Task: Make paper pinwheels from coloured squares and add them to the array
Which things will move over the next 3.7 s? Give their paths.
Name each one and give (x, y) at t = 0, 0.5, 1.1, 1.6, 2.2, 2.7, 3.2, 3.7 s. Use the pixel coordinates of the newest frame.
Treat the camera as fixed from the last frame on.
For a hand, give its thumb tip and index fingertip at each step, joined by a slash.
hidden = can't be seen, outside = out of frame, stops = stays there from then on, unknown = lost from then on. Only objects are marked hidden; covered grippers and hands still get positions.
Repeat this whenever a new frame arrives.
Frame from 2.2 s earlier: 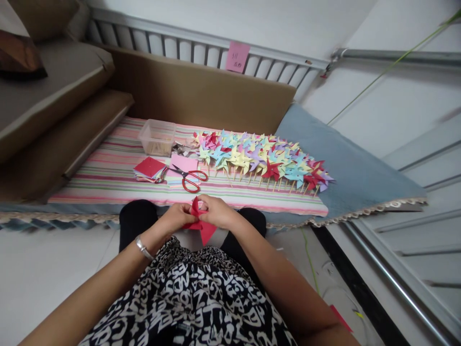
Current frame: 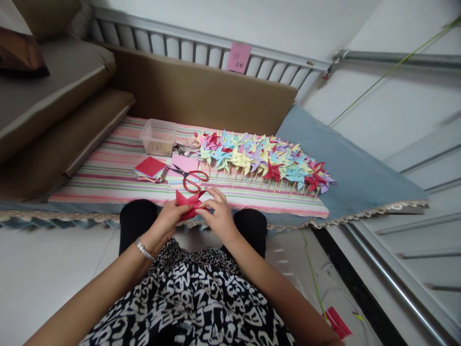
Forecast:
red paper pinwheel: (189, 205) (189, 206) (190, 208) (190, 209) (189, 209) (191, 208) (192, 206) (190, 183)
left hand: (195, 207)/(195, 204) (195, 208)/(195, 205) (197, 208)/(197, 204) (197, 208)/(197, 204) (197, 208)/(197, 203) (199, 207)/(198, 206) (194, 205)/(194, 205) (197, 183)/(196, 182)
right hand: (198, 209)/(198, 209) (197, 210)/(198, 210) (197, 212)/(195, 214) (200, 208)/(198, 211) (199, 206)/(199, 210) (201, 206)/(200, 210) (203, 199)/(203, 196) (194, 185)/(195, 185)

